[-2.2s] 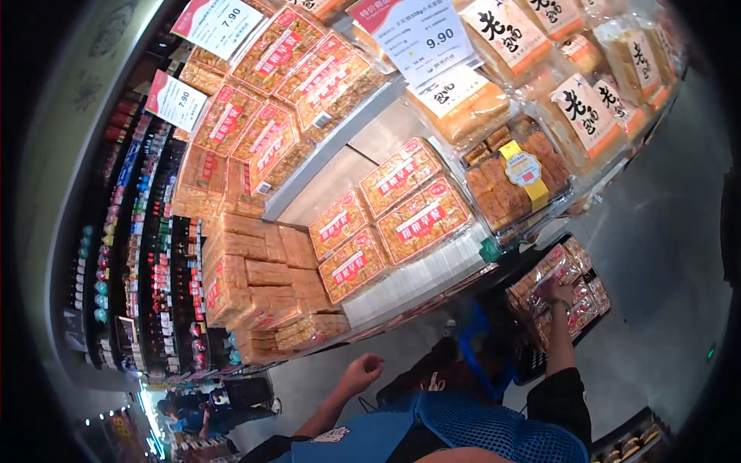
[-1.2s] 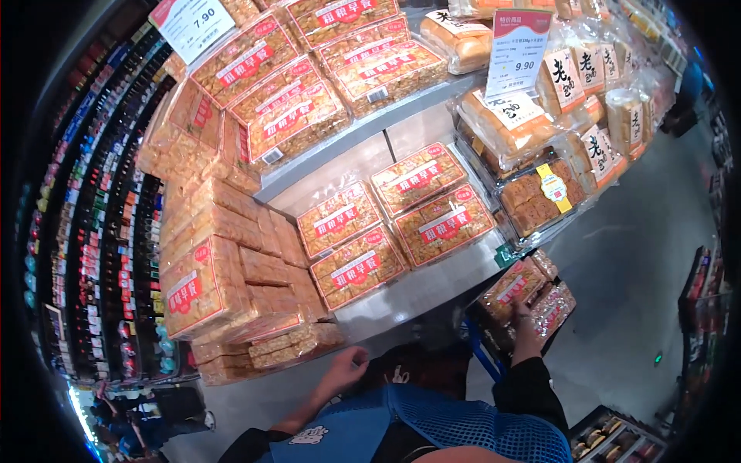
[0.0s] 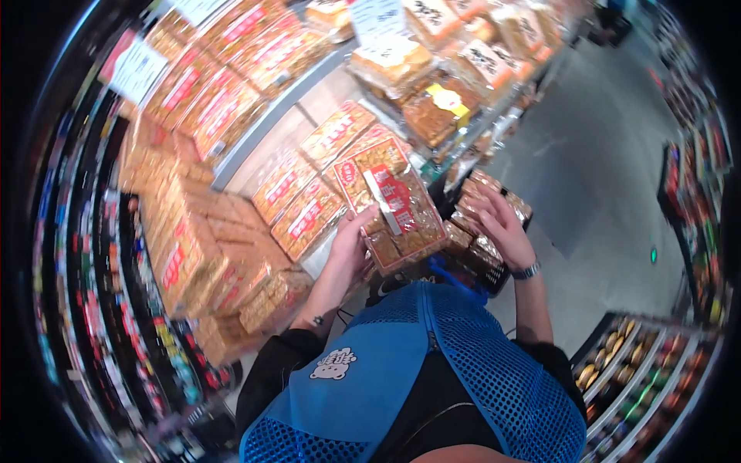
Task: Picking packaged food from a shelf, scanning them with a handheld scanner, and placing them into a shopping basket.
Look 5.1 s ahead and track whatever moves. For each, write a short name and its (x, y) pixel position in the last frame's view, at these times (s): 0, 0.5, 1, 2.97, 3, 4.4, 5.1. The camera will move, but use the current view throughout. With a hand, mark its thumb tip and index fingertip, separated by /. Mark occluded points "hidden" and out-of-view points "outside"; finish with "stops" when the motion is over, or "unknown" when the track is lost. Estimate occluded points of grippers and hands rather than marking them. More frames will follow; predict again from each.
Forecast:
red-labeled cereal pastry pack: (391, 205) (293, 185) (286, 163) (277, 180) stops
red-labeled cereal pastry pack: (511, 218) (511, 218) (511, 218) (488, 229) (488, 229) (346, 118) (333, 125)
left hand: (372, 208)/(377, 200) (288, 189)/(265, 181) (280, 157)/(275, 148) (372, 250)/(369, 242) (375, 249)/(373, 241) (343, 128)/(337, 109) (347, 149)/(343, 136)
right hand: (479, 218)/(481, 187) (483, 233)/(483, 213) (504, 273)/(507, 262) (495, 230)/(501, 238) (491, 231)/(499, 238) (483, 263)/(491, 252) (488, 272)/(495, 268)

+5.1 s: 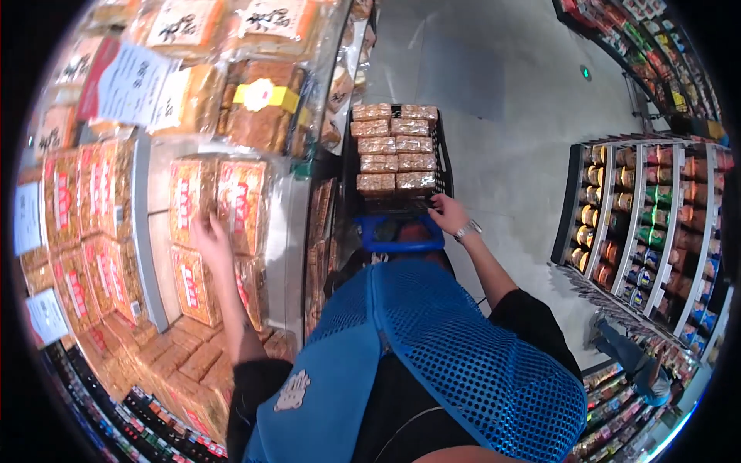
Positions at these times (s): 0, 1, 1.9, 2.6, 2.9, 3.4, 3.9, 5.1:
red-labeled cereal pastry pack: (418, 112) (423, 118) (337, 251) (261, 265) (248, 251) (227, 217) stops
red-labeled cereal pastry pack: (415, 181) (415, 181) (415, 181) (415, 181) (415, 181) (415, 181) (415, 181) (429, 195)
left hand: (215, 217)/(203, 208) (333, 260)/(328, 251) (303, 273)/(278, 226) (216, 292)/(200, 286) (238, 294)/(228, 286) (259, 306)/(248, 300) outside (348, 253)/(341, 241)
right hand: (429, 209)/(434, 199) (441, 136)/(443, 118) (442, 225)/(429, 190) (277, 233)/(276, 223) (268, 219)/(267, 215) (236, 195)/(257, 207) (376, 185)/(378, 175) (439, 198)/(434, 188)

